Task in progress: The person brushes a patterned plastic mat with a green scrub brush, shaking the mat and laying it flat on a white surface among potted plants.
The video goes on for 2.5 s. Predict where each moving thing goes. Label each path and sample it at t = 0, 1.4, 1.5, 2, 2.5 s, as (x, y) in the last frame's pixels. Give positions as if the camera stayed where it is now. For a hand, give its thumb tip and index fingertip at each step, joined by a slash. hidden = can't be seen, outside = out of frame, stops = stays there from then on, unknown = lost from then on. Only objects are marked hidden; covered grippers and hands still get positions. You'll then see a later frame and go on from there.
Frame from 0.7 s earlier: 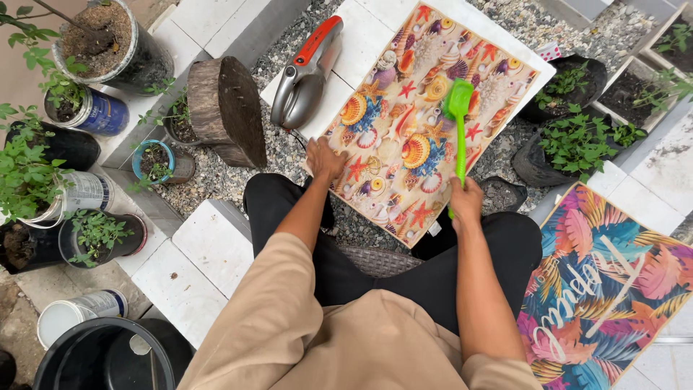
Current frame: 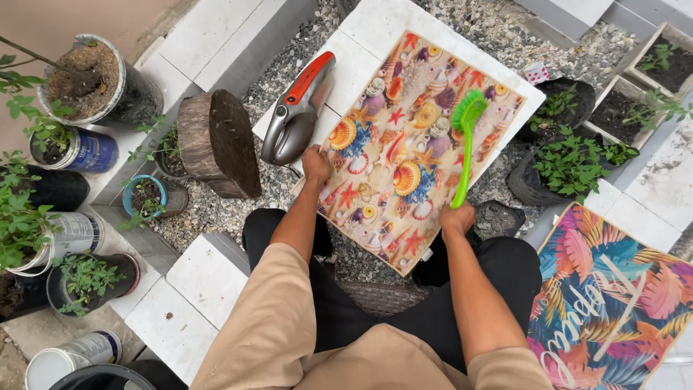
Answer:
seashell-patterned mat: (412, 152) (415, 129) stops
green scrub brush: (468, 143) (403, 128) (393, 125) (330, 101) (319, 103)
gray and red handheld vacuum: (297, 110) (308, 112) (304, 113) (284, 108) (276, 106)
left hand: (325, 149)/(323, 151) (304, 144)/(290, 143) (303, 144)/(289, 149) (288, 143)/(278, 156) (280, 140)/(271, 148)
right hand: (445, 206)/(455, 205) (394, 189)/(401, 178) (384, 189)/(390, 175) (326, 168)/(334, 144) (316, 158)/(320, 150)

